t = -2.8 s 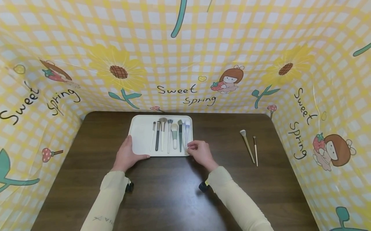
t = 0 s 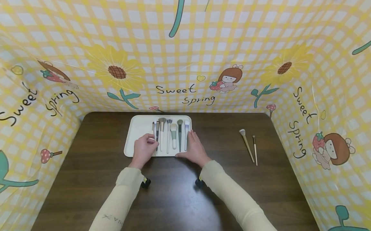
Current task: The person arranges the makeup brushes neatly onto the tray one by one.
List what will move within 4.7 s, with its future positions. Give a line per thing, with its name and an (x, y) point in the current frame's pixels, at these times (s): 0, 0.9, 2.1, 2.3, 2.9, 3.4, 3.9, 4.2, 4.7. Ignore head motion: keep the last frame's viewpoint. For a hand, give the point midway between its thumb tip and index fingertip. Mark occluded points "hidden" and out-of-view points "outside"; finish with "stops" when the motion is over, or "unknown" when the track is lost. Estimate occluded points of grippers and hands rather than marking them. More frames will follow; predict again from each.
slim white makeup brush: (155, 137) (150, 137) stops
left hand: (151, 139) (145, 138) (141, 135) (141, 136) (138, 133) (133, 141) (133, 146) unknown

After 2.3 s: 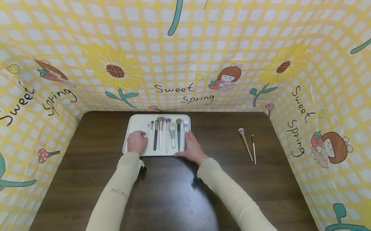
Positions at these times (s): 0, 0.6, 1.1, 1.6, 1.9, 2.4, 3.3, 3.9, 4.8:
left hand: (140, 135) (137, 132) (132, 140) (131, 145) unknown

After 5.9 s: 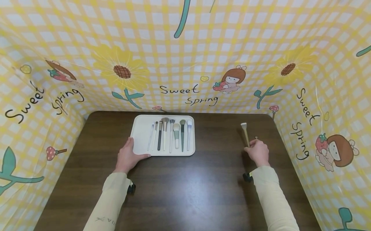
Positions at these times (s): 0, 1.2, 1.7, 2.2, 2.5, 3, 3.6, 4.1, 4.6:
olive-gold angled makeup brush: (247, 139) (237, 133) (231, 133) (225, 131) (217, 130) (204, 131) (188, 133) (177, 135) (174, 135)
right hand: (240, 146) (229, 140) (222, 140) (216, 139) (210, 140) (199, 142) (184, 145) (175, 147) (172, 148)

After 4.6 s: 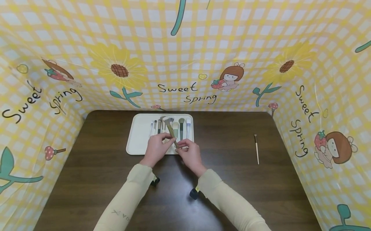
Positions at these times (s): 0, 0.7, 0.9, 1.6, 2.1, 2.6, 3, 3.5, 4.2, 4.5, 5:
olive-gold angled makeup brush: (173, 134) (167, 134) (165, 134) (160, 135) (155, 134) (150, 133) (145, 131) stops
left hand: (169, 137) (162, 134) (160, 134) (155, 135) (150, 134) (145, 133) (140, 131) (138, 133) (138, 133) (137, 132) (134, 129)
right hand: (170, 146) (171, 146) (175, 143) (179, 141) stops

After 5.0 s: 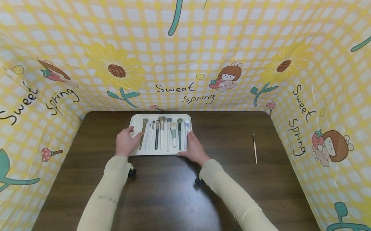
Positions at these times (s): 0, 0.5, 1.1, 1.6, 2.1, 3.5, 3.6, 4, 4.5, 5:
left hand: (132, 129) (130, 135) (132, 141) stops
right hand: (177, 142) (177, 142) (177, 142) (177, 142) (189, 137) (248, 148) (248, 152) (247, 156) (247, 154) (244, 149)

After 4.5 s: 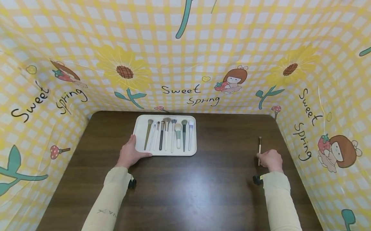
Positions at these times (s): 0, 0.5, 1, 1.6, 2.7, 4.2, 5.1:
thin cream-handled brush with dark tip: (260, 151) (258, 147) (253, 142) (242, 139) (214, 136) (179, 137) (171, 137)
right hand: (251, 157) (249, 152) (243, 148) (233, 145) (207, 143) (175, 148) (174, 150)

